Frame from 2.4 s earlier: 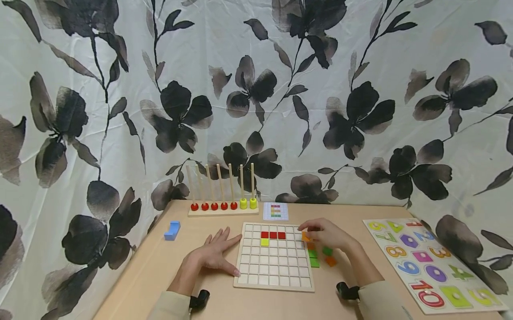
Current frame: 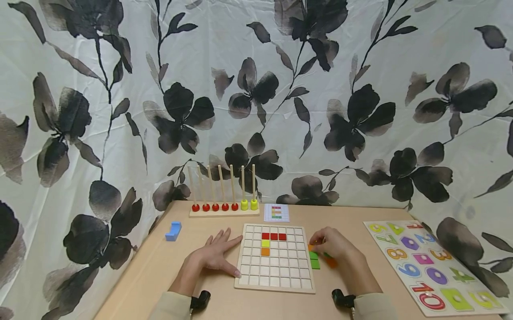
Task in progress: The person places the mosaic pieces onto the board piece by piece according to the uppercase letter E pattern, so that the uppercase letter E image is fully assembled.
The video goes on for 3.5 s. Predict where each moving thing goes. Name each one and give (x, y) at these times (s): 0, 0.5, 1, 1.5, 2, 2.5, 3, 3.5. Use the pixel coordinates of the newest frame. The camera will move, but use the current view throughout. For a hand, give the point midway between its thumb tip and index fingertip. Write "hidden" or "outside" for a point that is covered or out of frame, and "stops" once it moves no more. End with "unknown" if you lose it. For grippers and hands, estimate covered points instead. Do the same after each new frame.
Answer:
orange square tile: (311, 248) (311, 248) (311, 248) (313, 246) (307, 239) (293, 236) (280, 242) (274, 250)
right hand: (311, 249) (311, 250) (311, 249) (311, 248) (305, 237) (290, 238) (277, 246) (272, 254)

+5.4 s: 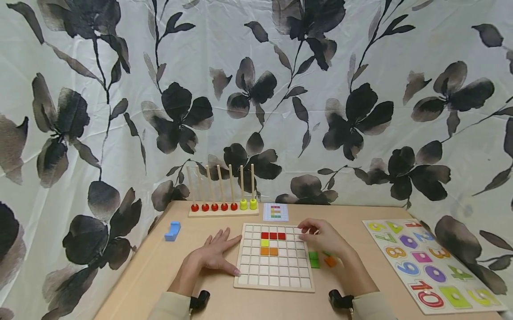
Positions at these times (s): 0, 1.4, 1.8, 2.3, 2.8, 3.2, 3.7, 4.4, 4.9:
orange square tile: (330, 261) (326, 254) (319, 247) (309, 233) (293, 236) (285, 245) (283, 250) stops
right hand: (298, 235) (325, 258) (318, 248) (307, 234) (292, 239) (283, 248) (279, 253) (280, 253) (291, 234)

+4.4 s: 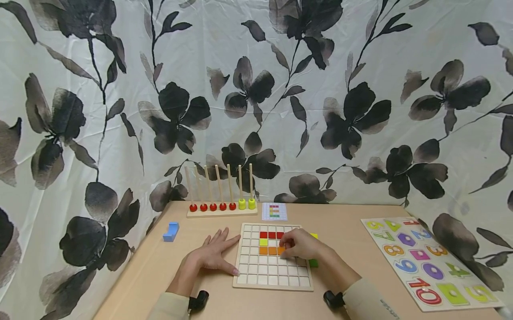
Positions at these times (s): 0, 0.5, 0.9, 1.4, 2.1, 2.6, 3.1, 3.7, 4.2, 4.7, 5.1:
yellow square tile: (315, 236) (315, 236) (315, 236) (315, 236) (314, 238) (309, 232) (292, 232) (272, 245) (264, 255) stops
right hand: (279, 253) (290, 233) (300, 227) (310, 233) (313, 240) (308, 230) (291, 232) (270, 248) (262, 259) stops

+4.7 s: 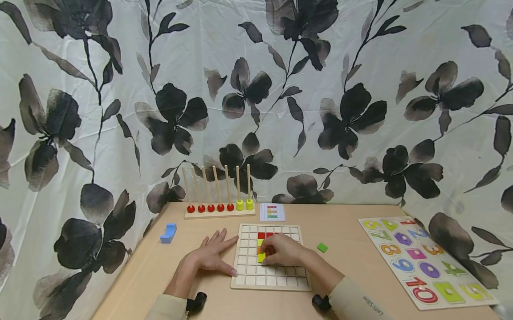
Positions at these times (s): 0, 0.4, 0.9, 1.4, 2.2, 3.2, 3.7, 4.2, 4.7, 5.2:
green square tile: (309, 255) (309, 255) (309, 255) (309, 255) (308, 253) (308, 250) (309, 250) (306, 247) (295, 237) (280, 244)
right hand: (259, 262) (259, 263) (260, 258) (279, 235) (306, 252) (306, 254) (306, 253) (303, 243) (294, 239) (279, 248)

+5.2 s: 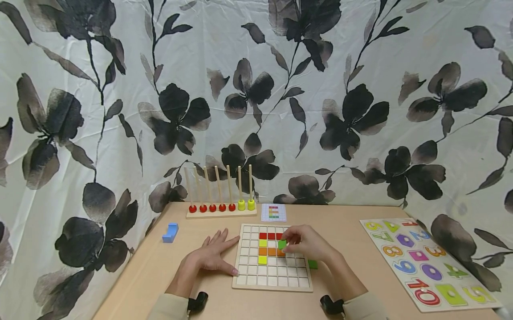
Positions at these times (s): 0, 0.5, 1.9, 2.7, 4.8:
green square tile: (281, 244) (267, 260) (262, 268) stops
right hand: (280, 248) (265, 265) (261, 275) (265, 256) (310, 263)

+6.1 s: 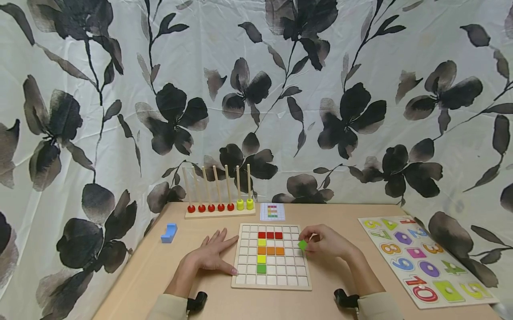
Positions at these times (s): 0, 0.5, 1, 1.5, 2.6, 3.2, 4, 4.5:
green square tile: (303, 244) (291, 241) (278, 251) (273, 262) (270, 268) stops
right hand: (302, 247) (290, 245) (277, 254) (271, 265) (269, 272) (272, 262) (297, 239) (313, 240)

